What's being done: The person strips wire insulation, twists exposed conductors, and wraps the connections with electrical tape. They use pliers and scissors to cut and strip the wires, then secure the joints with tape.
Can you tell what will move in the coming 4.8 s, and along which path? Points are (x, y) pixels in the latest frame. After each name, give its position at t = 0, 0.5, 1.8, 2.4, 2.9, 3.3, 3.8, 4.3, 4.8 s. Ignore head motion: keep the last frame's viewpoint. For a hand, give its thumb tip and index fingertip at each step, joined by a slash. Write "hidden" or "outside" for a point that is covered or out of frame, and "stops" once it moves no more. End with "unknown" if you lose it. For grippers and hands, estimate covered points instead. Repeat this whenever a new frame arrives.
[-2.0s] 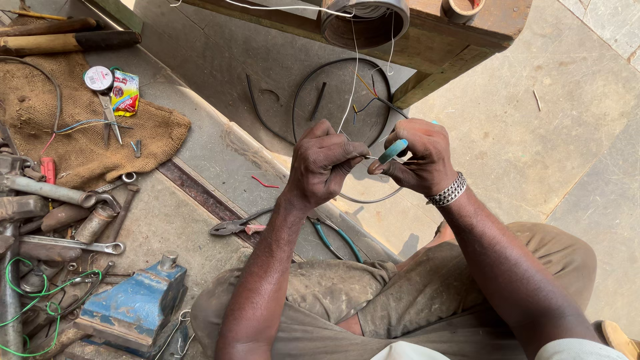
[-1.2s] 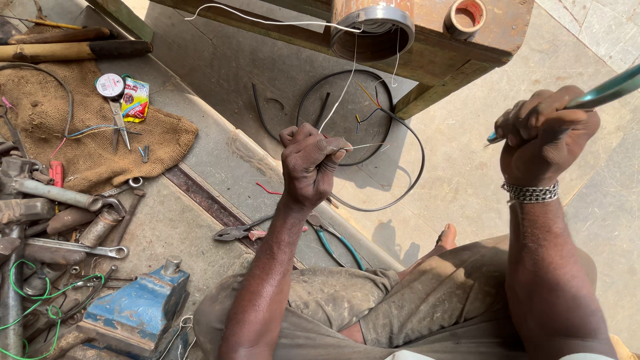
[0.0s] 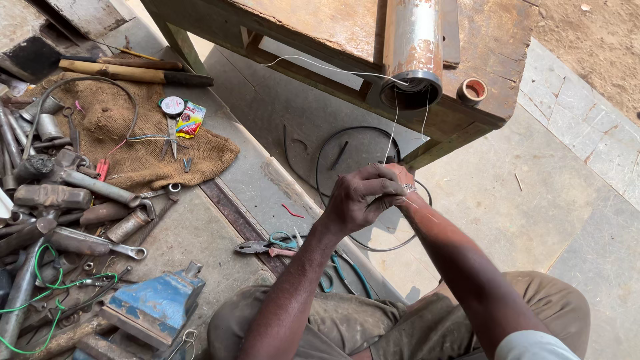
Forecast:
white motor lead wire: (392, 135) (371, 131) (374, 150) (373, 151) (374, 152) (373, 151) (373, 152) (371, 148) (376, 152)
black multi-core cable: (394, 150) (413, 165) stops
left hand: (405, 200)/(401, 192) (385, 175)/(384, 169) (397, 195)/(399, 181) (396, 195)/(392, 191) (399, 199)/(397, 190) (395, 197)/(391, 190) (396, 200)/(395, 193) (394, 194)/(395, 185) (396, 194)/(397, 186)
right hand: (366, 171)/(368, 173) (419, 183)/(412, 180) (408, 195)/(401, 190) (406, 197)/(398, 191) (409, 198)/(402, 192) (411, 202)/(406, 196) (409, 200)/(402, 195) (408, 202)/(401, 197) (412, 196)/(400, 191)

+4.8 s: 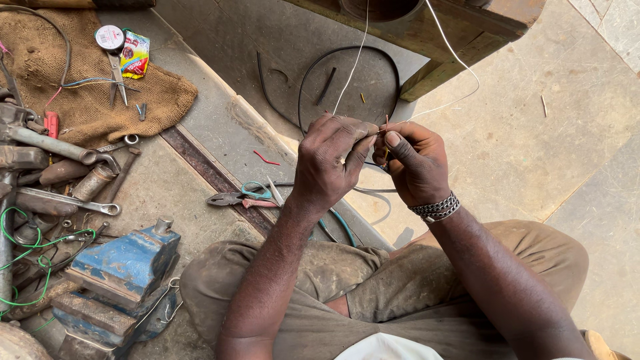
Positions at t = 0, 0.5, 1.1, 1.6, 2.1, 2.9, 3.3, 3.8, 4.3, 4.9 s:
left hand: (373, 138)/(373, 128) (373, 146)/(383, 129) (371, 137)/(368, 132) (375, 143)/(375, 136) (375, 141)/(369, 142) (374, 141)/(368, 131) (380, 143)/(375, 135) (375, 138)/(370, 135) (369, 146)/(380, 131) (382, 143)/(378, 139)
right hand: (395, 138)/(383, 132) (391, 139)/(383, 135) (379, 143)/(381, 138) (390, 140)/(386, 137) (384, 145)/(383, 141) (377, 145)/(379, 132) (382, 138)/(384, 128) (380, 139)/(382, 136) (387, 136)/(388, 143) (389, 133)/(389, 138)

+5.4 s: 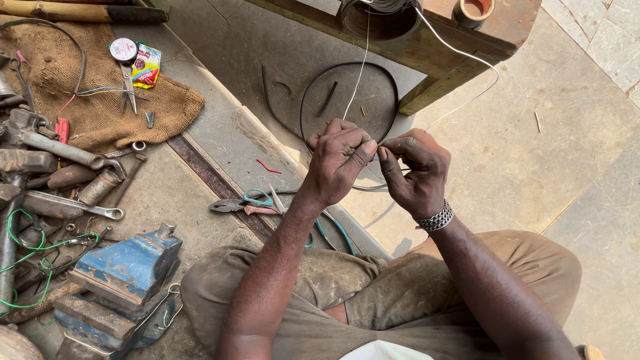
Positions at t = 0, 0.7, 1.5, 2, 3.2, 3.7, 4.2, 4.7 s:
left hand: (377, 146)/(371, 158) (375, 149)/(372, 146) (379, 156)/(370, 159) (377, 159)/(372, 151) (374, 151)/(368, 148) (376, 159)/(373, 141) (368, 156)/(374, 151) (368, 151)/(366, 154)

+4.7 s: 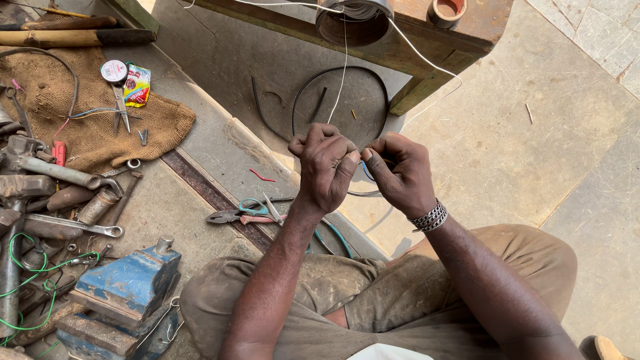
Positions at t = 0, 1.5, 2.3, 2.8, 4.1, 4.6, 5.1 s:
left hand: (356, 154)/(355, 157) (368, 157)/(363, 158) (367, 168)/(365, 169) (363, 167)/(363, 162) (364, 168)/(360, 166) (357, 169)/(353, 169) (365, 169)/(359, 172)
right hand: (365, 153)/(370, 157) (376, 155)/(375, 145) (376, 174)/(376, 174) (367, 166)/(370, 153) (375, 172)/(374, 160) (365, 172)/(369, 162) (369, 175)/(371, 166)

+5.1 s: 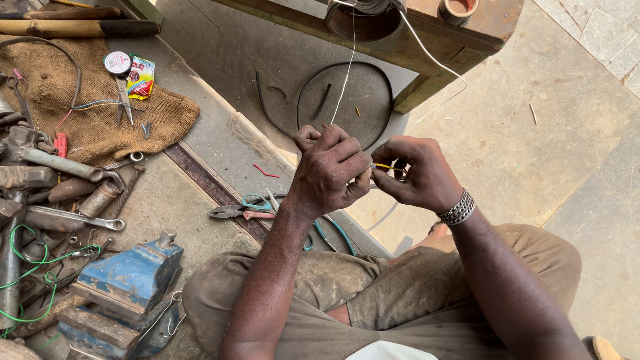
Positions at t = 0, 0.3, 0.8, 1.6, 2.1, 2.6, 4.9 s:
white motor lead wire: (344, 88) (344, 88) (344, 87) (346, 84) (330, 91) (335, 95) hidden
black multi-core cable: (390, 115) (391, 116) (391, 115) (392, 112) (410, 119) (399, 126) (425, 164)
left hand: (370, 166)/(364, 169) (367, 168)/(363, 170) (366, 166)/(361, 169) (369, 169)/(361, 167) (348, 174)/(341, 167) (358, 172)/(354, 167) (395, 127)/(386, 125)
right hand: (374, 172)/(376, 163) (382, 166)/(380, 171) (381, 168)/(374, 161) (380, 164)/(372, 168) (348, 172)/(364, 165) (361, 169)/(362, 174) (368, 205)/(373, 189)

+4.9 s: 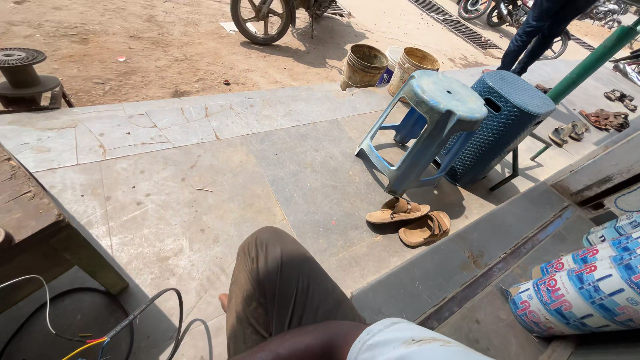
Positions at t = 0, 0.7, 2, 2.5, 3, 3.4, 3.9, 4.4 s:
black multi-core cable: (150, 300) (125, 344) (146, 336) (103, 345) (110, 344) (121, 337) (112, 331) (108, 316)
left hand: (86, 320)/(79, 327) outside (95, 325)/(90, 331) outside outside outside outside (50, 352)/(61, 357)

